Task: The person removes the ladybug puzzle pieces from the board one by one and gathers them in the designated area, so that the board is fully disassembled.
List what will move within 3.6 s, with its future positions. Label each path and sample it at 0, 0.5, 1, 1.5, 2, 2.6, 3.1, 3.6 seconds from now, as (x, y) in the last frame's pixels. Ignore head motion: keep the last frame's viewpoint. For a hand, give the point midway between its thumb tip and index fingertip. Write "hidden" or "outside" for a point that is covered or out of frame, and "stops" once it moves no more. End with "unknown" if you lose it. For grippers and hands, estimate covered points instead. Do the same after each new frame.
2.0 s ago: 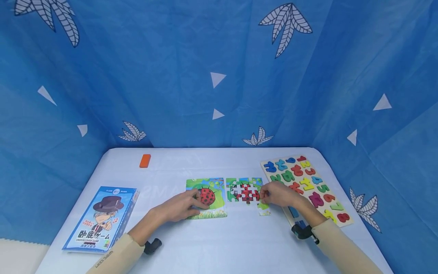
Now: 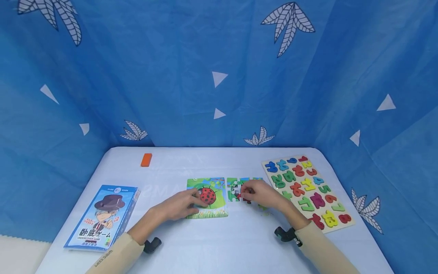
green grass edge puzzle piece: (207, 213) (207, 213) (207, 213) (205, 212) (205, 210) (213, 208) (233, 205) (246, 210)
right hand: (241, 198) (209, 212) (209, 213) (208, 211) (208, 209) (216, 206) (237, 202) (250, 205)

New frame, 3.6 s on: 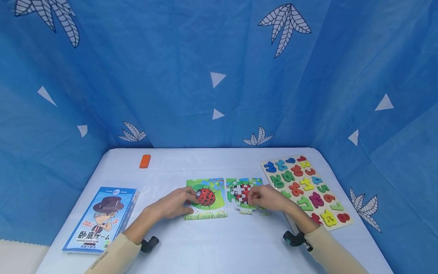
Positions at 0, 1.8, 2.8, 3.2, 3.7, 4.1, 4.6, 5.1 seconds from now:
green grass edge puzzle piece: (245, 210) (251, 212) hidden hidden (254, 213) stops
left hand: (195, 211) (195, 211) (196, 203) stops
right hand: (249, 205) (252, 207) (222, 208) (203, 211) (196, 212) (196, 212) (196, 211) (196, 209)

